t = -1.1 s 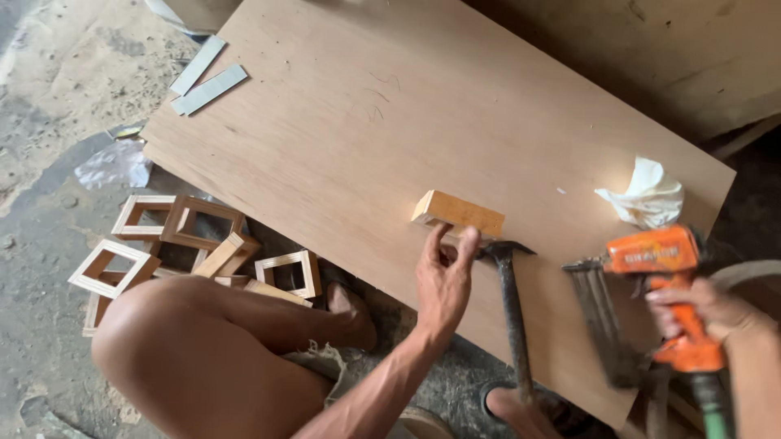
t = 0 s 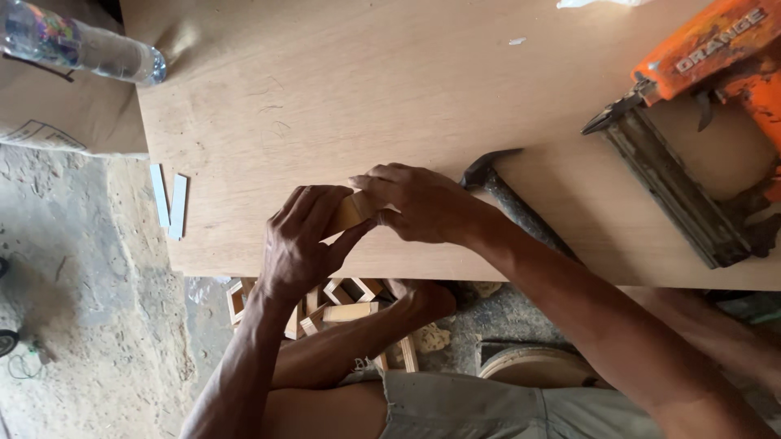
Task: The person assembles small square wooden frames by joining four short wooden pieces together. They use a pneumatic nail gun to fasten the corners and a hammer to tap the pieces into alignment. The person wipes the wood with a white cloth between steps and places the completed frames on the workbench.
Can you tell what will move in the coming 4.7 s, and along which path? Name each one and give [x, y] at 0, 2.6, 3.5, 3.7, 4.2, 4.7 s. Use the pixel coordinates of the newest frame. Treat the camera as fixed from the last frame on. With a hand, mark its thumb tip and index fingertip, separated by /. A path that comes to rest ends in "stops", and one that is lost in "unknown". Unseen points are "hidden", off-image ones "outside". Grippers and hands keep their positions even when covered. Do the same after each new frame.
small wooden frame: [349, 212] [330, 181] [324, 176] [326, 175] [334, 175] [316, 182]
orange pneumatic nail gun: [708, 116] outside outside outside outside [714, 99]
left hand: [368, 225]/[344, 194] [283, 196]/[294, 199] [284, 194]/[276, 188] [293, 191]/[270, 186] [304, 190]/[251, 191] [338, 285]/[228, 241]
right hand: [374, 218]/[352, 180] outside outside outside outside [663, 104]/[667, 97]

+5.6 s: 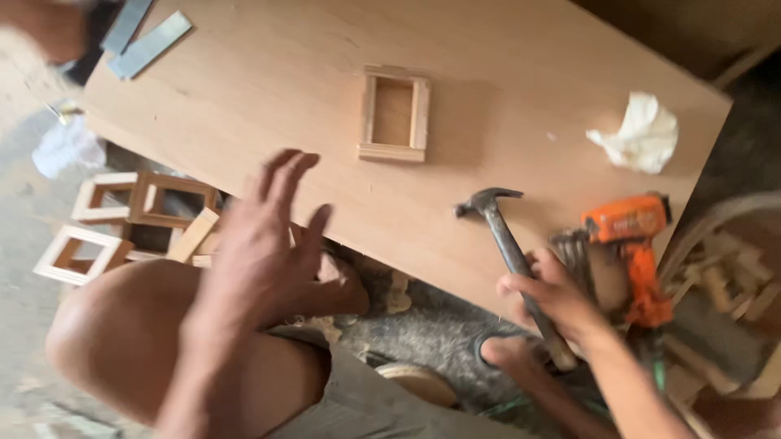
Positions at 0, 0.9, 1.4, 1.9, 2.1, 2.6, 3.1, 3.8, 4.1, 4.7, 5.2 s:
small wooden frame: [394, 115] [394, 115] [394, 115] [394, 115] [392, 112] [429, 106] [429, 106] [429, 106] [429, 106] [429, 106] [442, 94]
black claw hammer: [515, 262] [440, 128] [408, 80] [530, 270] [495, 266] [492, 248] stops
white plastic glue bag: [639, 135] [639, 135] [639, 135] [639, 135] [639, 135] [623, 128] [540, 283] [574, 199] [488, 153] [496, 151] [517, 145]
left hand: [322, 217]/[300, 167] [265, 212]/[242, 168] [281, 227]/[257, 175] [350, 216]/[288, 149] [414, 166]/[327, 108] [385, 150]/[307, 112] [563, 315]/[571, 277] [387, 273]/[387, 273] [328, 163]/[309, 96] [426, 175]/[382, 95] [454, 168]/[400, 87]
right hand: [506, 280]/[518, 268] [434, 175]/[450, 177] [424, 106]/[441, 113] [539, 258]/[513, 270] [510, 254]/[507, 284] [625, 156]/[641, 105] [557, 344]/[538, 211] [584, 222]/[546, 185] [488, 169]/[500, 152] [505, 152]/[505, 143] [510, 145]/[517, 139]

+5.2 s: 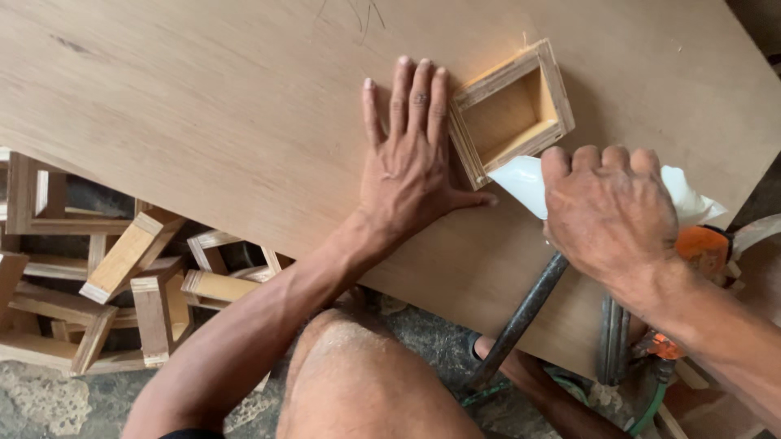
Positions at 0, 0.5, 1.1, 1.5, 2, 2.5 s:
small wooden frame: [509, 115] [506, 123] [497, 120] [495, 127] stops
white plastic glue bag: [580, 191] [576, 196] [615, 173] [589, 186] [581, 179] [620, 167]
left hand: [491, 206]/[429, 76] [480, 196]/[435, 90] [462, 197]/[422, 83] [459, 200]/[421, 86] [458, 202]/[420, 86] [447, 204]/[418, 78]
right hand: [569, 189]/[578, 182] [569, 189]/[572, 185] [598, 177]/[612, 164] [585, 191]/[597, 182] [572, 189]/[586, 176] [613, 177]/[632, 166]

